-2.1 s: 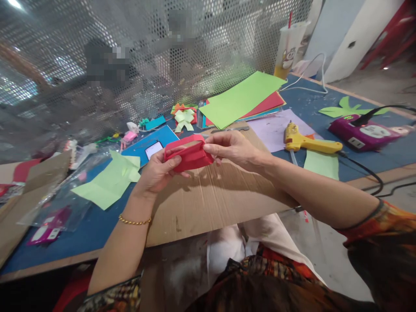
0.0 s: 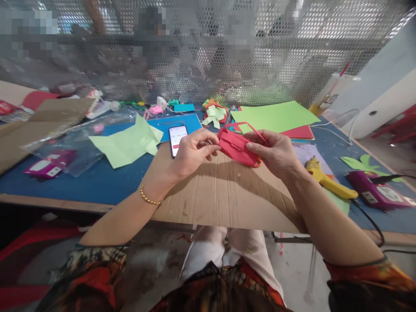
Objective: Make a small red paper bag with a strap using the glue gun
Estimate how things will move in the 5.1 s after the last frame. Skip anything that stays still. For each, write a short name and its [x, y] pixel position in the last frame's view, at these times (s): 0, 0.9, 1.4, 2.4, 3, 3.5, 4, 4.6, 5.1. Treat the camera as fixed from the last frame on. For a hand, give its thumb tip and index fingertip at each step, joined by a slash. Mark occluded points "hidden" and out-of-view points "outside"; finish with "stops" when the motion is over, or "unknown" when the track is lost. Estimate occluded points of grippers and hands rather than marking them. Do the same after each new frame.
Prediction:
small red paper bag with strap: [239, 148] [240, 148] [243, 140] [244, 137] [245, 139] [242, 142] [241, 131] [217, 111] [212, 119]
left hand: [310, 139]/[295, 140] [317, 161]/[313, 125] [319, 164]/[314, 122] [323, 162]/[316, 120] [325, 165]/[323, 124] [313, 168]/[311, 127] [316, 159]/[311, 132] [297, 138]/[290, 114] [295, 140]/[291, 118]
right hand: [319, 139]/[322, 130] [313, 144]/[315, 138] [313, 143]/[317, 136] [311, 142]/[312, 134] [311, 143]/[311, 134] [320, 142]/[316, 131] [331, 120]/[322, 131] [324, 131]/[327, 135] [321, 137]/[325, 140]

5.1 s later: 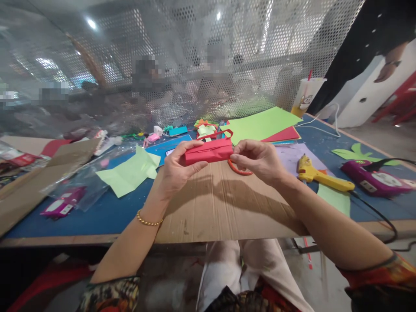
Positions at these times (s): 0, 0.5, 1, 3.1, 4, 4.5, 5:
small red paper bag with strap: [209, 153] [211, 154] [218, 160] [214, 119] [201, 119] [217, 115] [201, 113]
left hand: [285, 157]/[278, 138] [285, 159]/[279, 138] [290, 161]/[290, 144] [277, 111]/[277, 112] [278, 106]/[279, 109] [286, 93]/[287, 98] [279, 86]/[281, 90]
right hand: [305, 151]/[312, 153] [306, 153]/[313, 153] [314, 139]/[310, 137] unknown

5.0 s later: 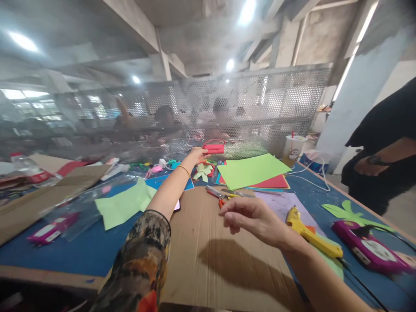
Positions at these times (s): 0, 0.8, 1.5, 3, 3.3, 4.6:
small red paper bag with strap: [214, 148] [218, 165] [233, 166] hidden [243, 151] [239, 151]
left hand: [283, 133]/[284, 135] [288, 144]/[288, 146] [300, 150]/[298, 152] unknown
right hand: [300, 212]/[296, 215] [294, 210]/[300, 210] [290, 216]/[296, 219] [294, 225]/[294, 231] [293, 230]/[291, 236] [294, 226]/[293, 231]

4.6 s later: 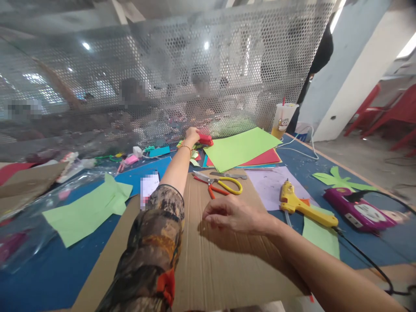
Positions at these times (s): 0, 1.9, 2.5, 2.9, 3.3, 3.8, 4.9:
small red paper bag with strap: [204, 139] [180, 177] [180, 177] [180, 177] [175, 182] [178, 179] [178, 163]
red paper bag with pale green bow: [195, 157] [177, 160] [168, 159] [162, 158] [153, 161] stops
left hand: [281, 125]/[277, 123] [268, 142]/[265, 142] unknown
right hand: [284, 217]/[284, 223] [286, 216]/[285, 224] [287, 214]/[286, 224] [287, 212]/[289, 219] [286, 210]/[293, 217] [288, 211]/[291, 217] [288, 212]/[289, 220]

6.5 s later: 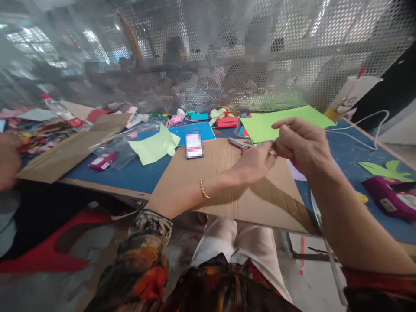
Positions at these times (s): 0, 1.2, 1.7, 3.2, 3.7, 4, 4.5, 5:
creased pale green paper sheet: [153, 146] [153, 146] [153, 146] [153, 146] [153, 146] [118, 142] [38, 135] [210, 184]
left hand: [367, 157]/[364, 150] outside/[415, 229] unknown

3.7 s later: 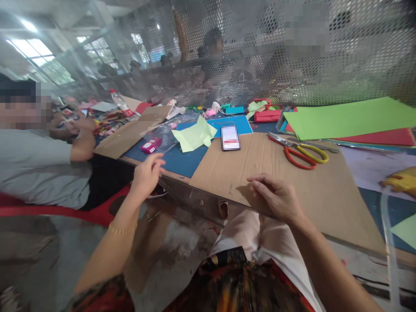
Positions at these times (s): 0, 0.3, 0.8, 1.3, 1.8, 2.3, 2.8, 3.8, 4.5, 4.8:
creased pale green paper sheet: [194, 135] [182, 127] [158, 111] [273, 159] [290, 160] [301, 162] [291, 158] [287, 154] [284, 153] [283, 154]
right hand: [330, 174]/[325, 178] [332, 177]/[347, 195] [327, 177]/[330, 188] [380, 162]/[380, 154] [379, 163]/[378, 177] [371, 172]/[376, 184] [385, 191]/[381, 168] [371, 172]/[372, 166] [372, 170]/[365, 166] [372, 173]/[366, 169]

